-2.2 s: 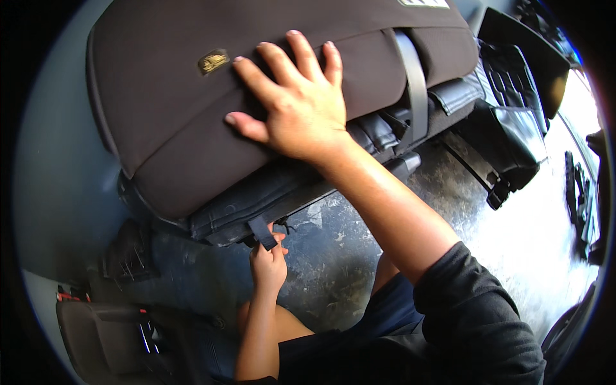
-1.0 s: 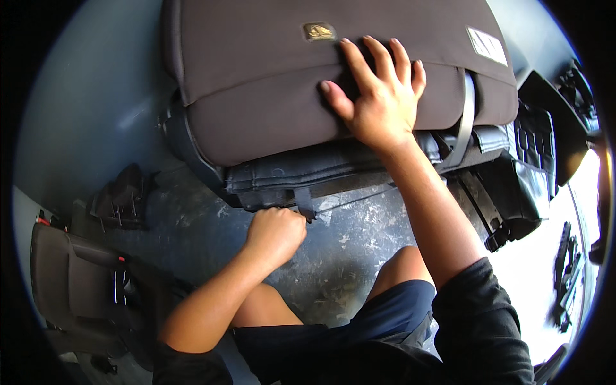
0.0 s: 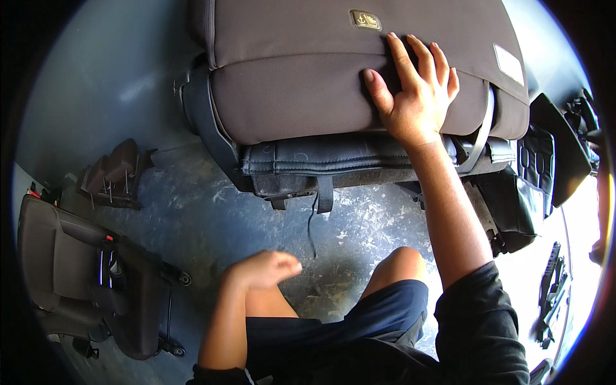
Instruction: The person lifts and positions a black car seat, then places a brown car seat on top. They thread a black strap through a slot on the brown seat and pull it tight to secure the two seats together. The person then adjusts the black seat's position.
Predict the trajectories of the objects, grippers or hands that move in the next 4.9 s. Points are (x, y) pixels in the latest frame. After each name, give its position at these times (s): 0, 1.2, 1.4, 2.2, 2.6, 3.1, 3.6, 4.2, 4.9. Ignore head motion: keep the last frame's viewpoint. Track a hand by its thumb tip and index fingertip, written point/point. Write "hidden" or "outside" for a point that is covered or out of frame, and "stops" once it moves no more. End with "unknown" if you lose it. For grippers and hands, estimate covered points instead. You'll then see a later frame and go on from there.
brown fabric car seat: (346, 77) (336, 105) (335, 107) (341, 105) (343, 106) stops
black elastic cord: (313, 214) (326, 218) (326, 224) (320, 215) (339, 198) (337, 201) (335, 202) (330, 213) (335, 204)
left hand: (298, 269)/(297, 268) (327, 220)/(332, 221) (326, 225)/(330, 235) (310, 238)/(309, 240) (315, 212)/(320, 216) (321, 208)/(317, 205) (321, 208)/(314, 206) (315, 215)/(312, 210) (315, 213)/(310, 208)
right hand: (365, 73)/(388, 36) (378, 69)/(401, 38) stops

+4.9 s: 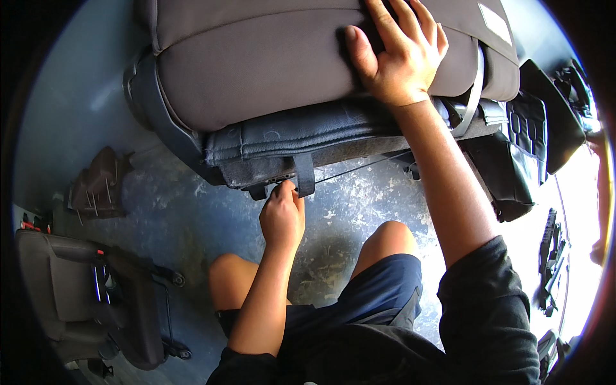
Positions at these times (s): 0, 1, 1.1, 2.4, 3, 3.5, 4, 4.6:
black elastic cord: (317, 183) (281, 199) (282, 197) (310, 175) (310, 192) (307, 200) (301, 206) (311, 186)
left hand: (296, 195)/(290, 190) (281, 206)/(273, 201) (282, 206)/(275, 202) (305, 180)/(309, 181) (303, 193)/(301, 187) (308, 206)/(308, 199) (301, 227)/(316, 210) (310, 197)/(296, 190)

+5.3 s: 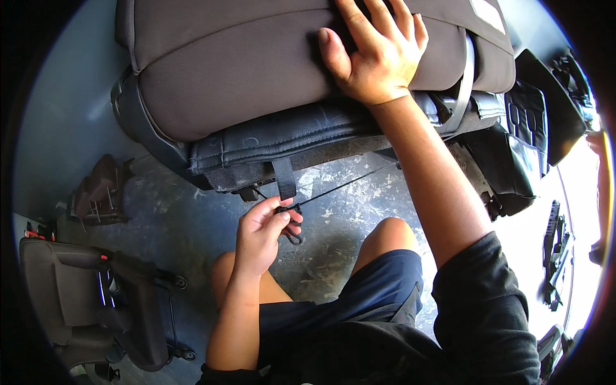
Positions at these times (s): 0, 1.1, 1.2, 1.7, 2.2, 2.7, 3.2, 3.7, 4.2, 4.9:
brown fabric car seat: (298, 71) (300, 67) (300, 62) (306, 56) (306, 59) (305, 62) (304, 64) (307, 62) (305, 58) (304, 58)
black elastic cord: (292, 208) (299, 199) (296, 198) (302, 190) (294, 201) (289, 208) (298, 187) (300, 190) (273, 193) (277, 200)
left hand: (284, 213)/(290, 202) (294, 203)/(287, 195) (293, 205)/(283, 196) (284, 196)/(276, 186) (285, 206)/(266, 194) (328, 275)/(329, 279) (258, 242)/(260, 230) (286, 203)/(285, 193) (259, 192)/(258, 191) (263, 203)/(270, 202)

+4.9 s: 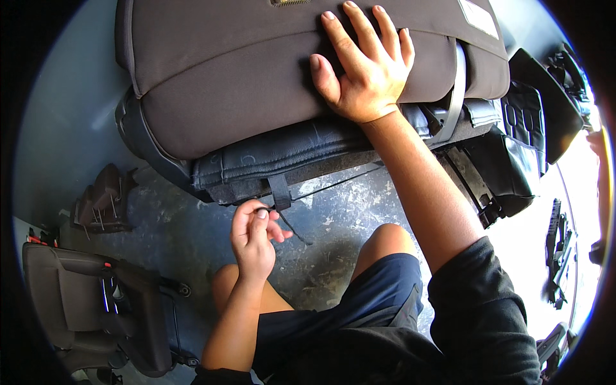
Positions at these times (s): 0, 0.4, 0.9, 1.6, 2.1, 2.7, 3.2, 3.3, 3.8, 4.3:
brown fabric car seat: (296, 79) (297, 81) (295, 83) (290, 79) (294, 79) (304, 43) (335, 25) (335, 15) outside (348, 19)
black elastic cord: (277, 212) (286, 224) (273, 221) (298, 201) (289, 277) (303, 249) (346, 163) stops
black leather seat cover: (313, 141) (313, 141) (313, 141) (313, 141) (313, 141) (313, 141) (272, 153) (266, 149) (312, 167) hidden
left hand: (264, 215)/(270, 214) (285, 274)/(262, 268) (146, 369)/(201, 361) (304, 244)/(297, 208) (195, 330)/(182, 322) (108, 77)/(104, 47) outside outside unknown
right hand: (315, 54)/(332, 17) (316, 55)/(331, 17) (306, 60)/(324, 19) (304, 67)/(319, 27) (309, 66)/(323, 26) (306, 70)/(321, 28) (307, 76)/(322, 38) (329, 57)/(344, 19) outside unknown

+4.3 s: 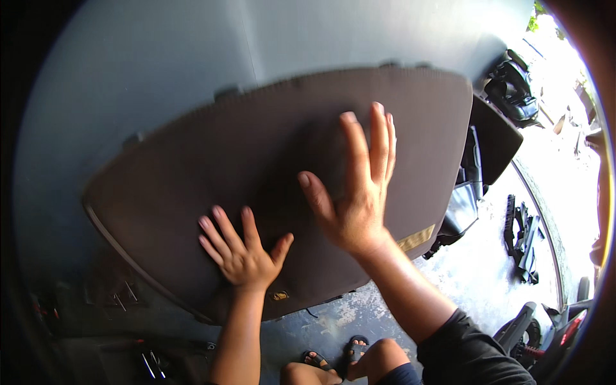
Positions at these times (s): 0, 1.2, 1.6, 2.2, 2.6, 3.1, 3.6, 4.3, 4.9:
brown fabric car seat: (294, 188) (343, 354) (342, 358) (345, 361) (347, 366) stops
black leather seat cover: hidden (305, 272) (308, 274) (308, 266) (308, 266) (304, 268) (306, 275) (307, 271) (320, 273)
left hand: (288, 237)/(245, 205) outside outside (230, 362)/(223, 358) (245, 342)/(244, 347) (265, 322)/(271, 332) (268, 325)/(270, 327) (260, 317)/(265, 326) (305, 239)/(297, 211)
right hand: (310, 178)/(351, 128) outside outside outside outside (301, 336)/(302, 335) (295, 342)/(297, 339) (325, 299)/(325, 301) (374, 287)/(376, 297)

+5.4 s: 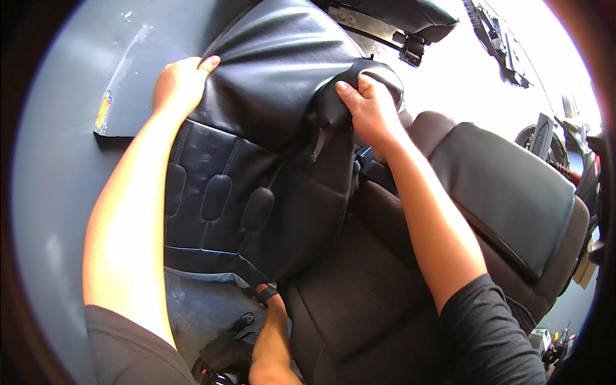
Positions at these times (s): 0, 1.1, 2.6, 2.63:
black leather seat cover: (269, 154) (254, 135) (233, 195) (235, 194)
left hand: (220, 58)/(201, 71) outside (143, 243)/(161, 233) (150, 245)/(169, 233)
right hand: (341, 91)/(352, 100) (314, 43)/(296, 16) (156, 216)/(170, 208) (156, 216)/(169, 208)

